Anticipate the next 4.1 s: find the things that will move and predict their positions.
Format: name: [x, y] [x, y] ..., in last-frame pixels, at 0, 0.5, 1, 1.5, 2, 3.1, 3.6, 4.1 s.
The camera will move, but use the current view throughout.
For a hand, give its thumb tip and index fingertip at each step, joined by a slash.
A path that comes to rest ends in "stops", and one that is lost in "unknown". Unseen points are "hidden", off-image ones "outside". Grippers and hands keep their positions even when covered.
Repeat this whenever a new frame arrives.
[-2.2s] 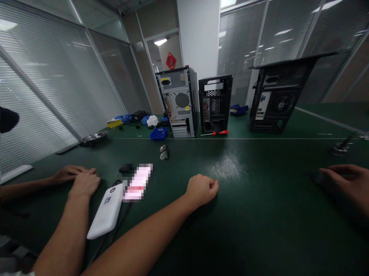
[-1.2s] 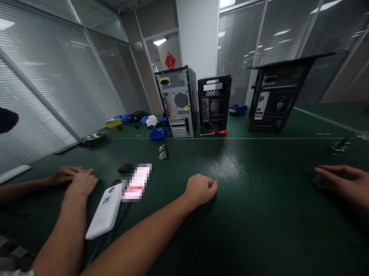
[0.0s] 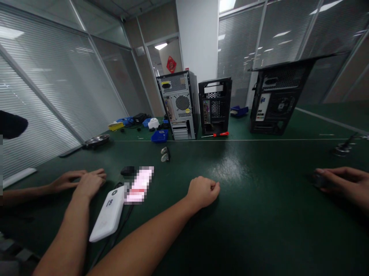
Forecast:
small dark round metal part: hidden hidden hidden [244, 201] [251, 190] hidden hidden [318, 180]
left hand: [219, 184]/[212, 195] [207, 172]/[208, 167] [222, 184]/[224, 185] [242, 209]/[235, 206] [233, 201]/[232, 198] [229, 188]/[220, 200] [230, 190]/[216, 201] [231, 191]/[220, 205]

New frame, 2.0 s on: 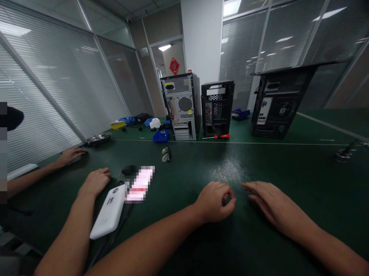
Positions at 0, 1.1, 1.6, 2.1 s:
small dark round metal part: [252, 192] hidden hidden [318, 184]
left hand: [234, 204]/[232, 200] [230, 191]/[221, 202] [231, 192]/[217, 203] [232, 193]/[220, 207]
right hand: [252, 201]/[241, 186] [311, 178]/[308, 174] unknown

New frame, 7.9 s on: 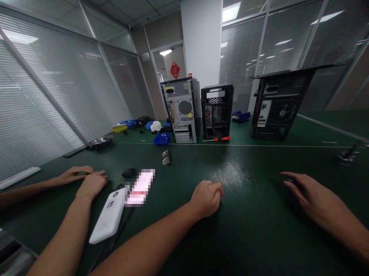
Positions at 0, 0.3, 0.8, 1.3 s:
small dark round metal part: [303, 188] [283, 191] [250, 196] [238, 210]
left hand: [219, 192]/[222, 196] [234, 204]/[229, 205] [230, 202]/[228, 202] [239, 218]/[229, 213]
right hand: [288, 186]/[284, 175] [243, 210]/[232, 197] [250, 203]/[245, 193] [240, 214]/[239, 210]

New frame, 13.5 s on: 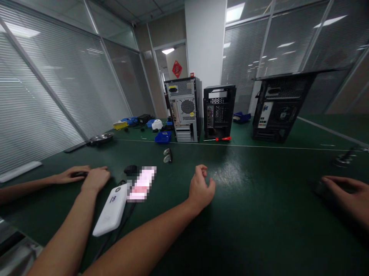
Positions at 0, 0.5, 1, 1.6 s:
left hand: [210, 180]/[206, 169] [220, 197]/[223, 196] [222, 197]/[225, 196] [238, 207]/[232, 206]

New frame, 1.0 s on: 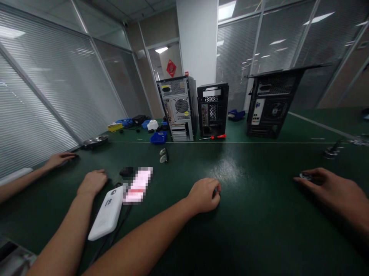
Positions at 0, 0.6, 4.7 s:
left hand: [217, 194]/[219, 192] [232, 203]/[226, 202] [225, 198]/[225, 198]
right hand: [298, 179]/[309, 175] [237, 205]/[226, 192] [290, 177]/[287, 164]

